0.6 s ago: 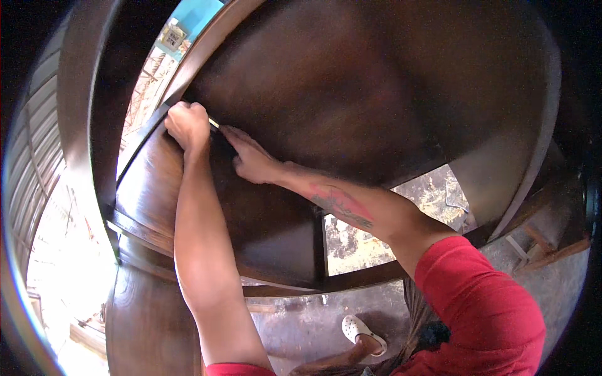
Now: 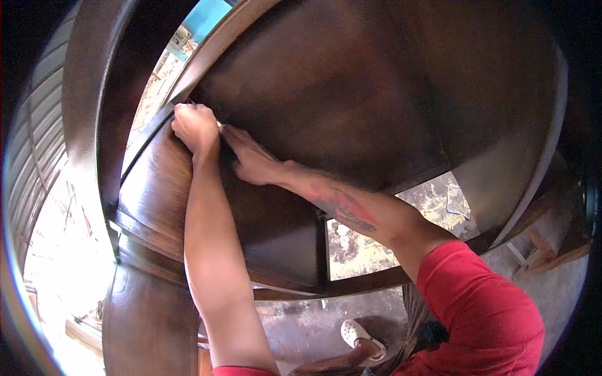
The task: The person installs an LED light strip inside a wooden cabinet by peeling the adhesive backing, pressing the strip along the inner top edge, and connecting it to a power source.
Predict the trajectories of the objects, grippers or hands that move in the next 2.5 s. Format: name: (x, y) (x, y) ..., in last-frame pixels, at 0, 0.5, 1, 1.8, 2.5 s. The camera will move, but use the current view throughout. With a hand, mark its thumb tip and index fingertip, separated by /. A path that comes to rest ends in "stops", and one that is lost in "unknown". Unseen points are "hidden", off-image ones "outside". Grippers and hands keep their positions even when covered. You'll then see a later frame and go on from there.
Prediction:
thin white LED light strip: (220, 124) (255, 158) (263, 164) stops
left hand: (198, 107)/(194, 112) (216, 120)/(205, 128) (227, 117)/(211, 125) (232, 117)/(216, 125) (226, 113)/(213, 124)
right hand: (238, 159)/(223, 126) (230, 112)/(227, 105) (200, 103)/(208, 101) (201, 99)/(208, 98) (206, 111)/(203, 105)

